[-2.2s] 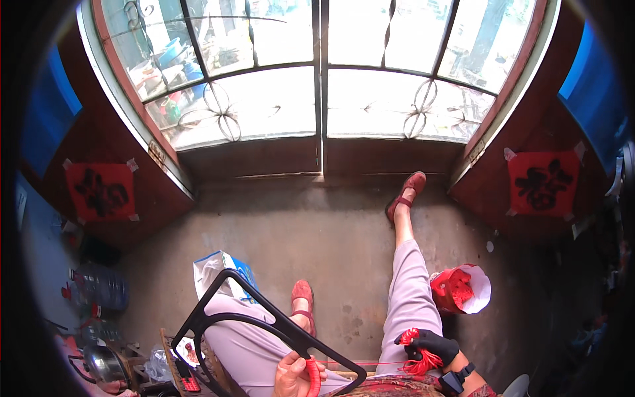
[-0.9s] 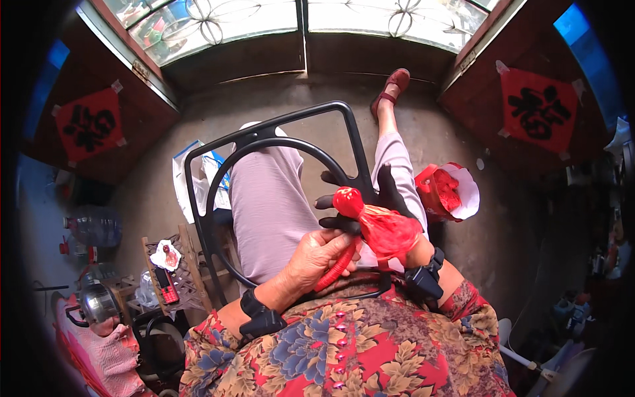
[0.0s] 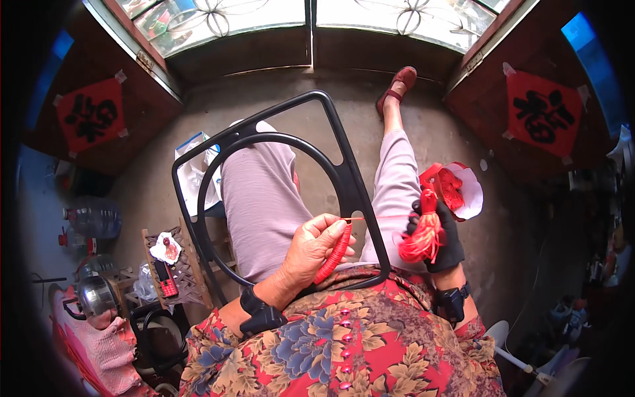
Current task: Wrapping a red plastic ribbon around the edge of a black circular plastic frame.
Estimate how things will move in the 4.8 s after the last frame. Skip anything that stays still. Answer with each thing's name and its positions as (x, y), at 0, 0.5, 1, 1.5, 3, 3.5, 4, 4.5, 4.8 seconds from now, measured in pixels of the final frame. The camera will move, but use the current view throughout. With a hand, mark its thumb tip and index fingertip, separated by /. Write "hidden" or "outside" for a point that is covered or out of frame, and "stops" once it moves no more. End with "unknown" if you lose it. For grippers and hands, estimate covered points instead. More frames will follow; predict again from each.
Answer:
black plastic frame with circular opening: (278, 206) (279, 204) (284, 206) (282, 206) (276, 203) (280, 203) (293, 202) (280, 203) (284, 203)
red plastic ribbon bundle: (425, 230) (462, 230) (396, 187) (366, 224) (442, 229) (476, 239) (326, 187) (354, 244) (356, 254)
right hand: (440, 202)/(421, 206) (487, 215)/(466, 204) (400, 182)/(405, 166) (360, 182)/(327, 177) (465, 217)/(448, 208) (488, 220)/(480, 216) (350, 183)/(344, 168) (360, 234)/(355, 215) (374, 233)/(357, 224)

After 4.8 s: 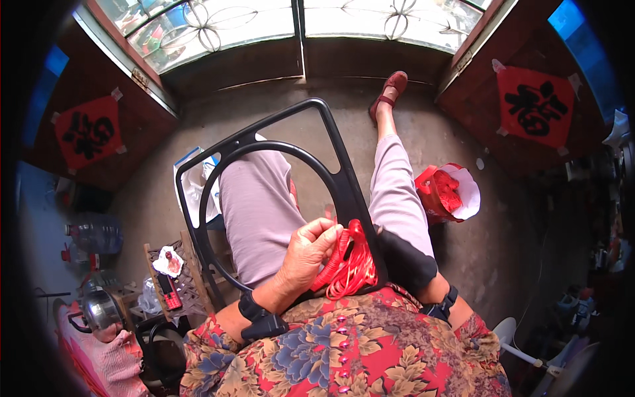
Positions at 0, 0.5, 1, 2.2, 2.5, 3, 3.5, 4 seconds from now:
red plastic ribbon bundle: (351, 260) (473, 230) (381, 178) (359, 264) (450, 233) (455, 251) (419, 196) (372, 228)
left hand: (334, 230)/(336, 228) (335, 226)/(342, 228) (345, 229)/(348, 232) (341, 228)/(344, 229) (339, 224)/(346, 227) (340, 225)/(350, 232) (347, 231)/(354, 238) (347, 238)/(357, 233)
right hand: (368, 239)/(352, 231) (482, 208)/(468, 204) (384, 179)/(389, 164) (359, 250)/(350, 238) (470, 204)/(459, 204) (462, 223)/(456, 224) (412, 193)/(419, 180) (359, 209)/(335, 196)

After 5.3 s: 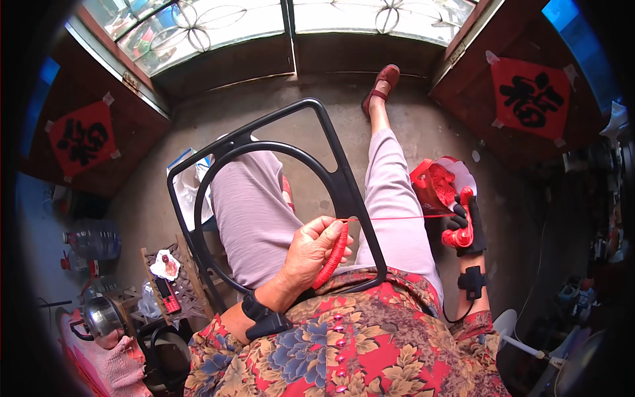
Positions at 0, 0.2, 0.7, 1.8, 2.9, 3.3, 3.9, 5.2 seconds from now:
black plastic frame with circular opening: (274, 213) (279, 209) (282, 206) (285, 210) (279, 213) (275, 212) (282, 212) (289, 199)
red plastic ribbon bundle: (460, 225) (448, 227) (402, 222) (350, 239) (366, 265) (456, 235) (396, 195) (442, 169)
left hand: (336, 222)/(342, 225) (338, 219)/(343, 220) (342, 221)/(349, 224) (341, 236)/(352, 230) (341, 225)/(347, 229) (339, 222)/(345, 225) (347, 223)/(356, 229) (323, 274)/(313, 274)
right hand: (472, 197)/(457, 196) (460, 204)/(449, 205) (411, 196)/(400, 196) (355, 190)/(326, 187) (374, 261)/(362, 244) (467, 211)/(459, 211) (396, 172)/(388, 174) (452, 130)/(451, 113)

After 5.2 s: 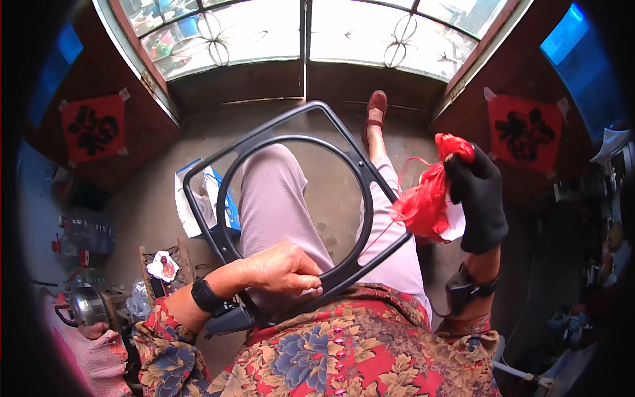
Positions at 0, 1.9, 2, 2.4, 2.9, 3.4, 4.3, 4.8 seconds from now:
black plastic frame with circular opening: (295, 213) (269, 224) stops
red plastic ribbon bundle: (431, 194) (386, 249) (379, 247) (344, 222) (336, 222) (333, 233) (379, 251) (423, 228)
left hand: (322, 283)/(312, 284) (327, 256)/(331, 255) (328, 257)/(332, 256) (334, 259)/(338, 258) (330, 253)/(337, 257) (321, 234)/(333, 255) (328, 249)/(332, 257) (327, 255)/(327, 255)
right hand: (441, 160)/(441, 146) (403, 241)/(398, 225) (393, 237)/(388, 223) (348, 214)/(341, 195) (346, 227)/(314, 216) (345, 205)/(322, 216) (402, 232)/(386, 225) (447, 226)/(432, 217)

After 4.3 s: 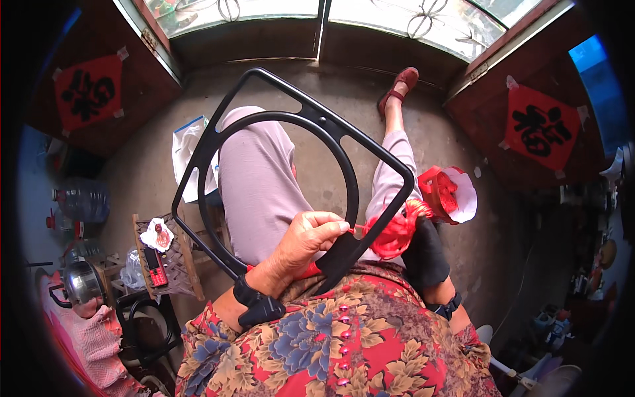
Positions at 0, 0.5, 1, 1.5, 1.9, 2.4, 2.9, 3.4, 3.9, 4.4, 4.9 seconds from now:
red plastic ribbon bundle: (397, 228) (437, 208) (396, 230) (355, 206) (382, 162) (474, 237) (364, 199) (357, 201) (460, 226) (382, 211) (358, 208)
left hand: (347, 223)/(349, 232) (345, 230)/(344, 230) (351, 231)/(350, 238) (352, 217)/(351, 237) (331, 210)/(346, 224) (347, 221)/(351, 230) (355, 229)/(352, 236) (334, 211)/(346, 224) (342, 222)/(353, 228) (350, 227)/(346, 233) (340, 204)/(348, 229)
right hand: (424, 211)/(406, 202) (462, 209)/(447, 198) (406, 225)/(399, 212) (363, 196)/(335, 194) (407, 175)/(400, 161) (486, 232)/(475, 223) (379, 184)/(364, 171) (354, 185)/(340, 175) (479, 209)/(470, 217) (397, 208)/(381, 192) (377, 196)/(349, 193)

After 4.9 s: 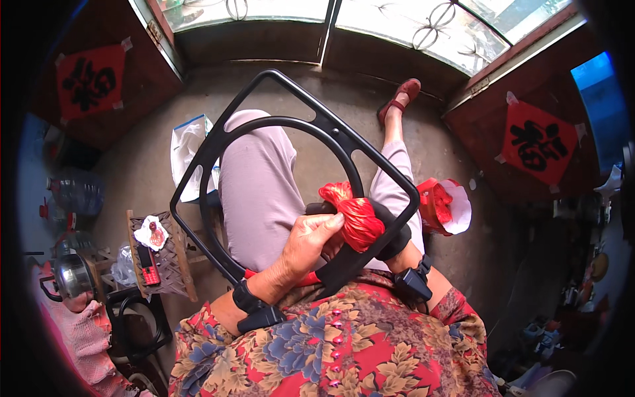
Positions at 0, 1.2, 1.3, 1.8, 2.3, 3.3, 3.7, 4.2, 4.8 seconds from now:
red plastic ribbon bundle: (355, 216) (373, 206) (364, 204) (353, 217) (376, 159) (395, 262) stops
left hand: (339, 212)/(345, 236) (349, 236)/(348, 239) (348, 235)/(347, 238) (328, 207)/(348, 220) (341, 223)/(352, 228) (315, 222)/(320, 218) (146, 233)/(143, 229) (150, 226)/(146, 218) (167, 376)/(163, 351)
right hand: (375, 205)/(347, 201) (387, 202)/(374, 180) (377, 201)/(361, 177) (350, 204)/(333, 194) (400, 177)/(390, 174) (379, 245)/(384, 247) (383, 244)/(387, 246) (383, 245)/(388, 246) (385, 253)/(385, 251)

